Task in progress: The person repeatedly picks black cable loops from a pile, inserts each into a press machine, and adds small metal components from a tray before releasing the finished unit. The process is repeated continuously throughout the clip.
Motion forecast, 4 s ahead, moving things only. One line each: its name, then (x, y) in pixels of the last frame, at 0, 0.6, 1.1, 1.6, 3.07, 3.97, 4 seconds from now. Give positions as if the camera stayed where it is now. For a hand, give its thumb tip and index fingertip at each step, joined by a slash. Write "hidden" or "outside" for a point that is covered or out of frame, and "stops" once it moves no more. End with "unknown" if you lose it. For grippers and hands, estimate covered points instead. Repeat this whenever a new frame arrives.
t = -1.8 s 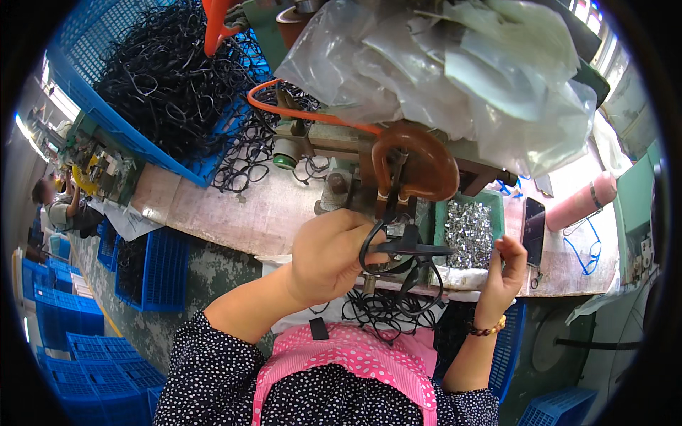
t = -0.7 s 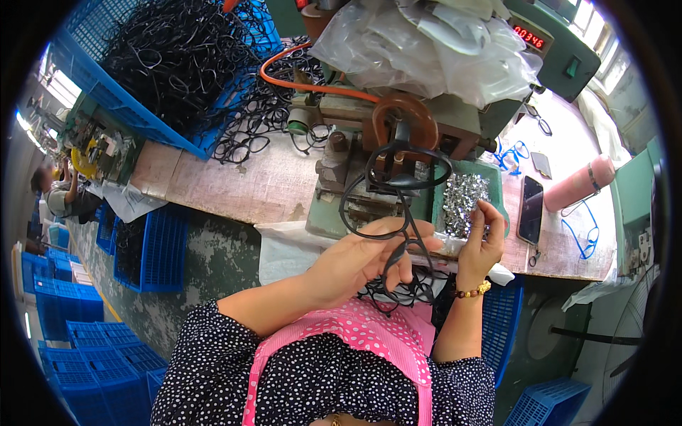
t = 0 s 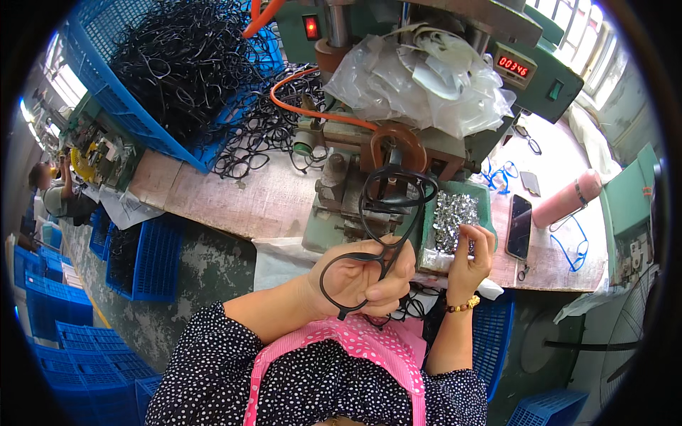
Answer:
tangled pair of black eyeglass frames: (378, 234) (395, 300) (352, 297) (288, 226) (280, 178) (283, 131) (281, 131)
left hand: (379, 237)/(399, 272) (378, 290)/(378, 272) (330, 267)/(338, 256) (302, 239)/(307, 207) (271, 191)/(279, 170) (280, 147)/(291, 129) (280, 148)/(290, 130)
right hand: (464, 234)/(464, 229) (461, 237)/(463, 234) (441, 235)/(446, 230) (408, 214)/(412, 208) (429, 225)/(436, 215) (380, 209)/(406, 178) (380, 208)/(407, 176)

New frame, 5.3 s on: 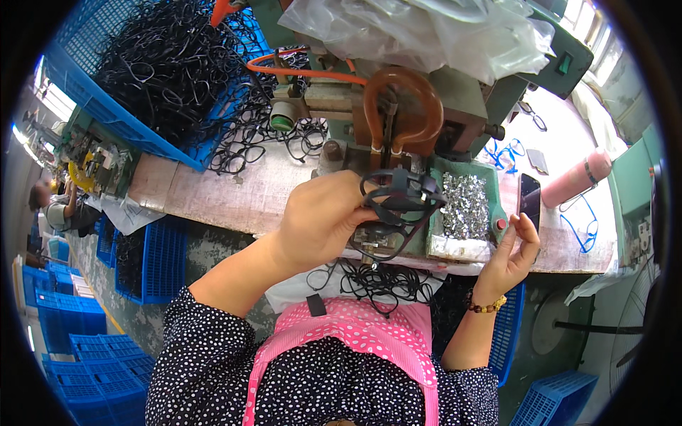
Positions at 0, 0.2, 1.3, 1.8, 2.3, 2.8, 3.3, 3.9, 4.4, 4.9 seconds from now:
black eyeglass frame: (239, 159) (239, 159) (235, 160) (234, 175) (248, 172) (265, 160) (305, 173) (309, 167) (398, 197) (407, 199)
left hand: (371, 217)/(373, 198) (372, 217)/(376, 196) (255, 158)/(251, 152) (254, 181)/(252, 186) (259, 181)/(272, 170) (269, 166)/(276, 148) (307, 180)/(317, 161) (311, 184)/(317, 164) (378, 213)/(375, 193) (388, 218)/(378, 193)
right hand: (511, 227)/(520, 216) (502, 219)/(508, 209) (475, 214)/(476, 207) (476, 216)/(474, 210) (479, 218)/(482, 216) (417, 203)/(430, 183) (380, 192)/(405, 155) (398, 197)/(411, 155) (494, 207)/(504, 186) (456, 219)/(460, 214)

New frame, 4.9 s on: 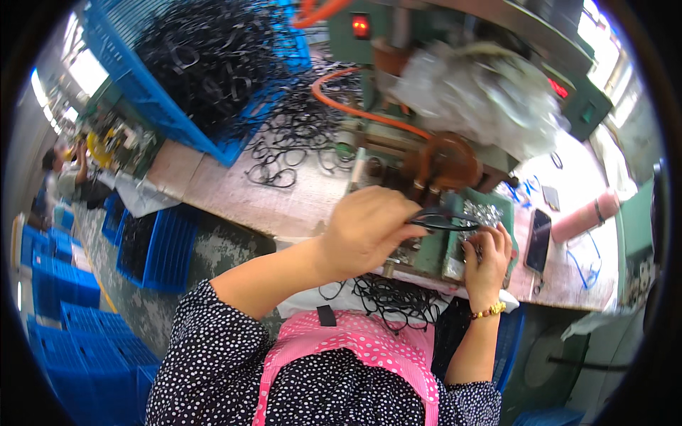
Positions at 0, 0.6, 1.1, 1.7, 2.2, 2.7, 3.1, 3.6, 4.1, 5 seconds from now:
black eyeglass frame: hidden hidden hidden (261, 136) (264, 123) (291, 153) (337, 142) (336, 133) (414, 212) (430, 221)
left hand: (419, 236)/(415, 213) (271, 184)/(265, 168) (274, 160)/(284, 144) (263, 134)/(263, 126) (272, 118)/(276, 113) (290, 153)/(293, 156) (332, 149)/(335, 136) (328, 146)/(336, 134) (396, 228)/(405, 216) (413, 239)/(413, 216)
right hand: (471, 245)/(476, 240) (488, 236)/(490, 232) (484, 239)/(486, 231) (484, 239)/(486, 235) (486, 242)/(486, 237) (468, 234)/(470, 227) (418, 215)/(434, 196) (410, 215)/(436, 187) (439, 220)/(455, 196) (504, 254)/(508, 243)

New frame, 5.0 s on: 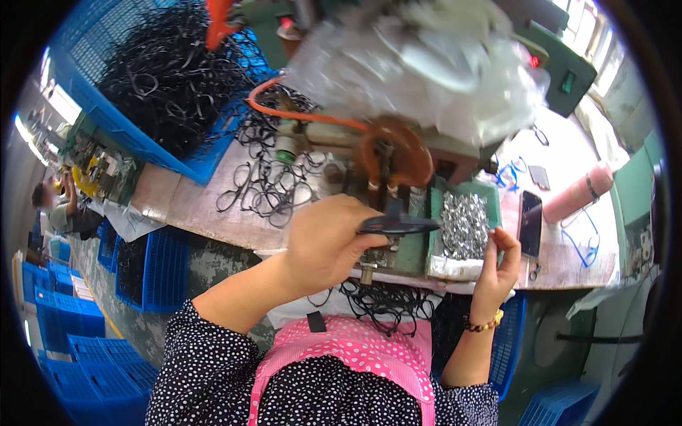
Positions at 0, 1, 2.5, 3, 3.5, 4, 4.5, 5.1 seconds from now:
left hand: (381, 245)/(378, 221) (336, 265)/(334, 228) unknown
right hand: (491, 244)/(496, 232) outside unknown

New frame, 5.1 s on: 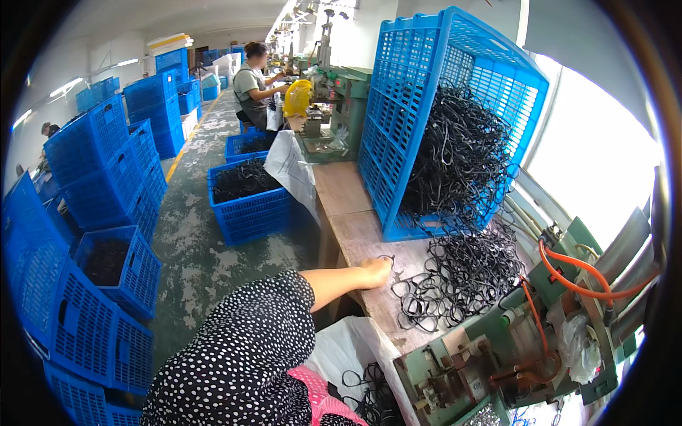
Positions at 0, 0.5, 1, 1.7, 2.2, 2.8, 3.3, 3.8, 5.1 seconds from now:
black eyeglass frame: (387, 266) (433, 287) (500, 319) (489, 317) (482, 377) (479, 397) (490, 399) (490, 399) hidden
black eyeglass frame: hidden hidden hidden hidden hidden hidden hidden (413, 312) (423, 321)
left hand: (384, 277)/(383, 267) (423, 286)/(426, 286) (487, 303)/(493, 310) (491, 313)/(495, 318) (481, 377)/(484, 374) (479, 396)/(487, 381) (465, 339)/(472, 331) (415, 287)/(419, 285) (405, 334)/(400, 327)
right hand: outside outside (474, 386)/(495, 382) (476, 381)/(502, 376) (486, 408)/(502, 402) outside outside outside outside

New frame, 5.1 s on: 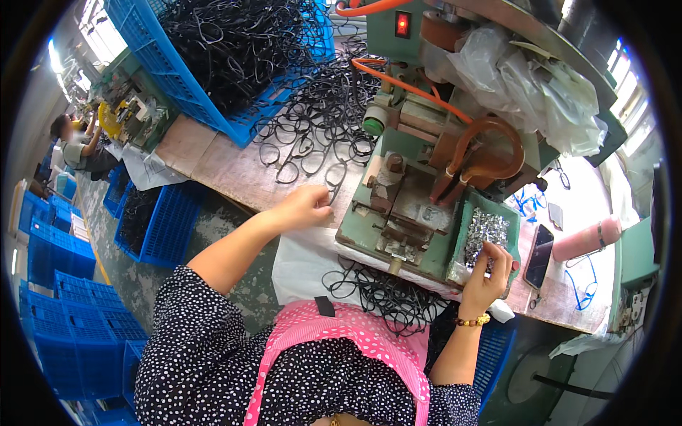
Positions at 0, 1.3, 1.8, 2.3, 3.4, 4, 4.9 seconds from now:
black eyeglass frame: (334, 183) (455, 204) (459, 215) (461, 204) (461, 204) hidden hidden
black eyeglass frame: (293, 161) (293, 161) (293, 161) (293, 161) (340, 152) (371, 121) (443, 212)
left hand: (331, 208)/(321, 205) (424, 218)/(421, 210) (430, 230)/(428, 213) (397, 192)/(397, 181) (328, 163)/(337, 148) (350, 127)/(365, 124) (426, 227)/(419, 210)
right hand: (486, 253)/(487, 244) (470, 229)/(485, 212) (491, 256)/(496, 243) (483, 250)/(485, 249) (481, 243)/(483, 237) (427, 211)/(455, 186) (484, 255)/(492, 242)

